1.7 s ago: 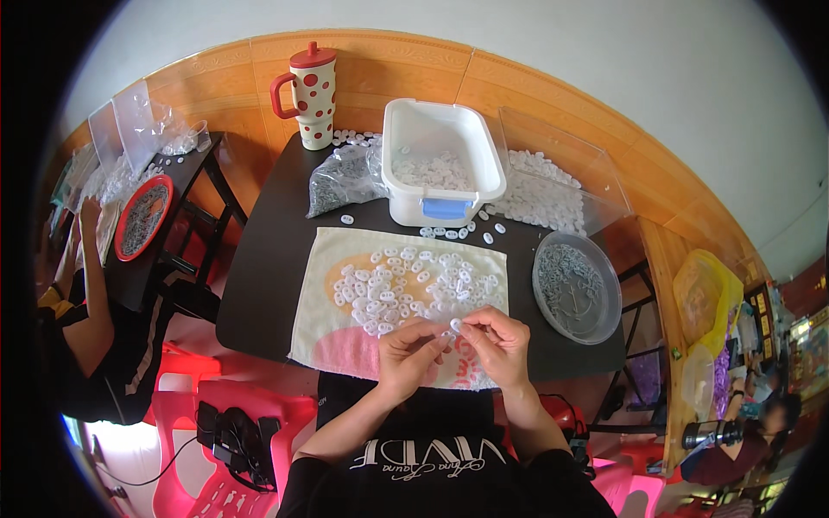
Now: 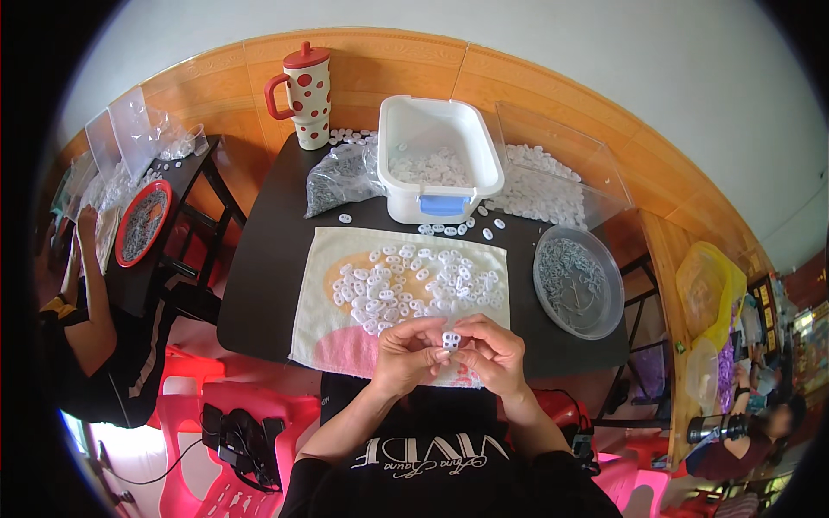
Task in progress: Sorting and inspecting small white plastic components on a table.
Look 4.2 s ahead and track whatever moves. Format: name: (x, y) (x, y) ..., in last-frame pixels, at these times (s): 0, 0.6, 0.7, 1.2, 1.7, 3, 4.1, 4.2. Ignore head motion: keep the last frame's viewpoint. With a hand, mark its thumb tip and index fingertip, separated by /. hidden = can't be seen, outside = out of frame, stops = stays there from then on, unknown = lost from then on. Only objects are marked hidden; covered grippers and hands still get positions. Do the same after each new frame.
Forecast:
left hand: (443, 353)/(445, 329) (440, 354)/(442, 332) (439, 354)/(441, 333) (439, 351)/(442, 339) (433, 348)/(437, 339) (441, 364)/(452, 358) (432, 380)/(446, 366) (431, 379)/(447, 364)
right hand: (454, 355)/(455, 332) (450, 352)/(453, 333) (449, 352)/(452, 337) (446, 349)/(450, 341) (443, 349)/(447, 343) (465, 373)/(464, 367) (461, 382)/(462, 373) (461, 382)/(463, 373)

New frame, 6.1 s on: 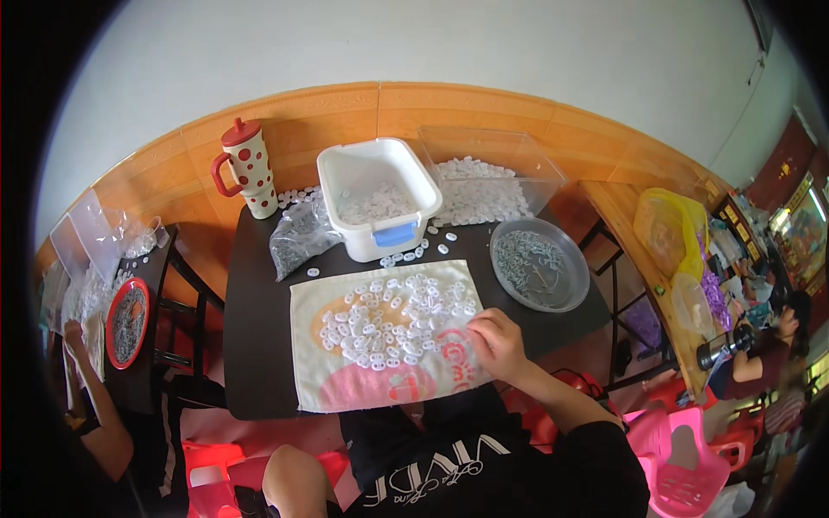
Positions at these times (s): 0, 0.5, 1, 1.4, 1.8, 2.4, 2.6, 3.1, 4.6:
right hand: (472, 329)/(472, 328) (478, 331)/(477, 328) (479, 329)/(477, 328) (459, 339)/(456, 335) (452, 349)/(446, 340) (552, 279)/(550, 273) (544, 289)/(541, 288) (544, 287)/(536, 285) (468, 336)/(463, 333)

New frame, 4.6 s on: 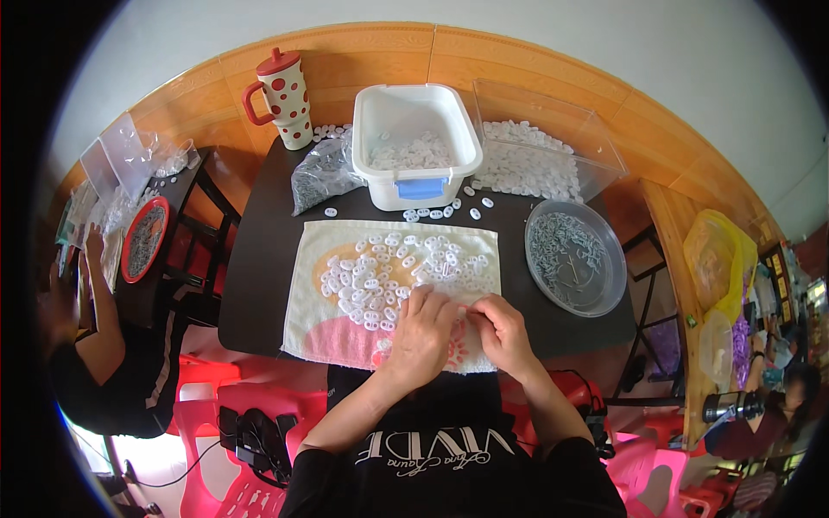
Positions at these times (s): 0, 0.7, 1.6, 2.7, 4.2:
small white plastic insert: hidden hidden (446, 323) (443, 324) (413, 315)
left hand: (447, 328)/(454, 313) (444, 328)/(453, 318) (440, 329)/(443, 316) (439, 328)/(441, 315) (415, 322)/(413, 310)
right hand: (479, 315)/(474, 310) (483, 313)/(479, 310) (454, 318)/(453, 319) (463, 314)/(460, 303) (454, 320)/(447, 309)

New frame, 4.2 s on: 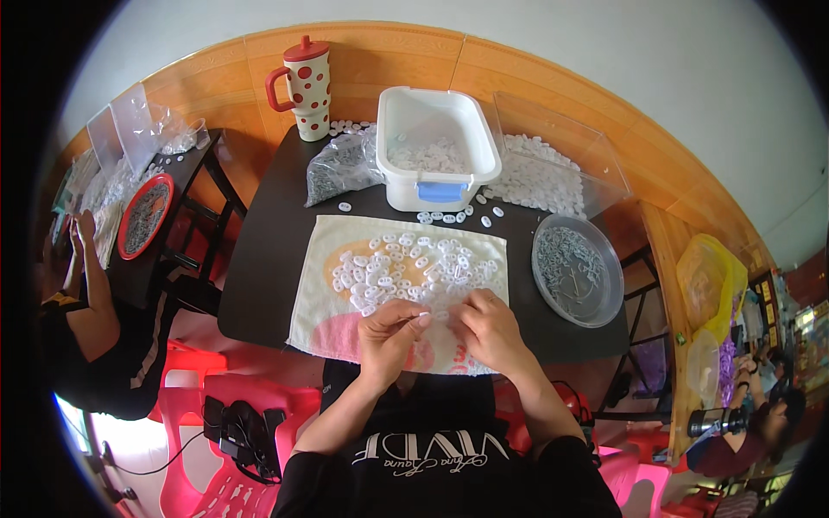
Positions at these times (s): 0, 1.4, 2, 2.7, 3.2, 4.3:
small white plastic insert: (424, 315) (449, 323) (450, 325) (450, 328) hidden hidden
left hand: (425, 321)/(424, 310) (442, 327)/(448, 313) unknown
right hand: (461, 323)/(456, 312) (469, 313)/(467, 301) (467, 317)/(465, 306) (461, 326)/(458, 318) (459, 336)/(455, 329) (456, 361)/(453, 352)

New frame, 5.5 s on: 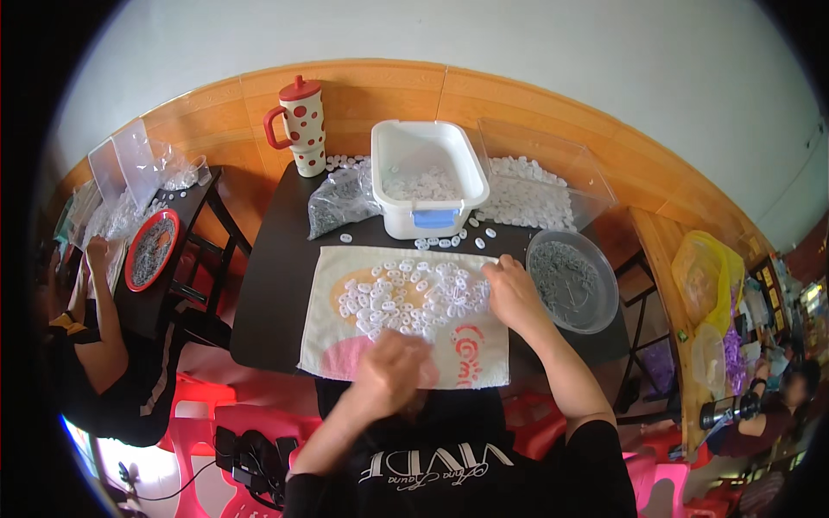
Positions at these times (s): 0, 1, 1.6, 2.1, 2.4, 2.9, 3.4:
left hand: (411, 355)/(424, 345) (334, 268)/(331, 257) (348, 260)/(353, 240) (450, 296)/(457, 292) (450, 299)/(451, 299) (445, 312)/(449, 304) (433, 338)/(440, 329)
right hand: (498, 279)/(490, 272) (494, 283)/(490, 273) (509, 304)/(507, 295) (570, 289)/(568, 284) (571, 287)/(569, 280) (509, 320)/(503, 312) (474, 337)/(467, 331)

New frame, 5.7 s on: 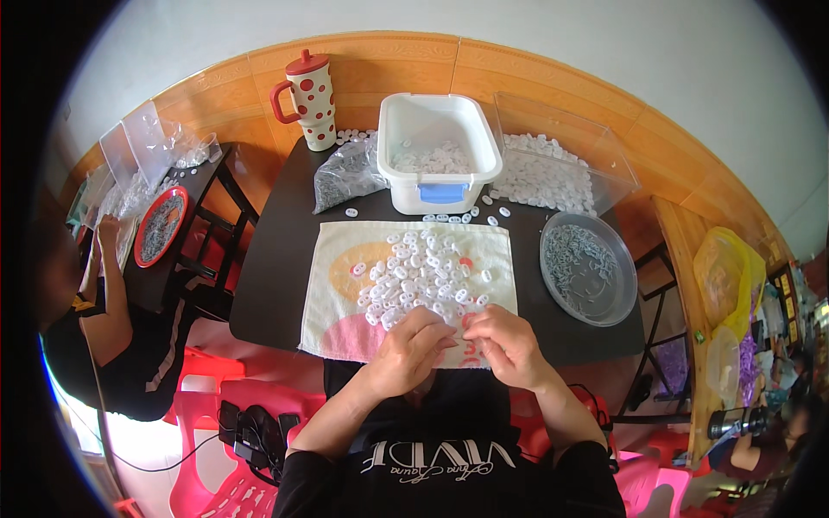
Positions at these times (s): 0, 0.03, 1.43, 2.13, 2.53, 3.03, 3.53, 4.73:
left hand: (441, 342)/(452, 331) (441, 342)/(451, 331) (446, 338)/(447, 331) (430, 335)/(432, 324) (437, 340)/(441, 330) (441, 342)/(446, 324) (459, 321)/(457, 315) (449, 332)/(454, 311)
right hand: (482, 338)/(470, 336) (479, 338)/(469, 337) (464, 337)/(456, 321) (501, 324)/(487, 314) (517, 321)/(504, 308) (482, 324)/(482, 316) (481, 329)/(475, 318) (471, 320)/(464, 302)

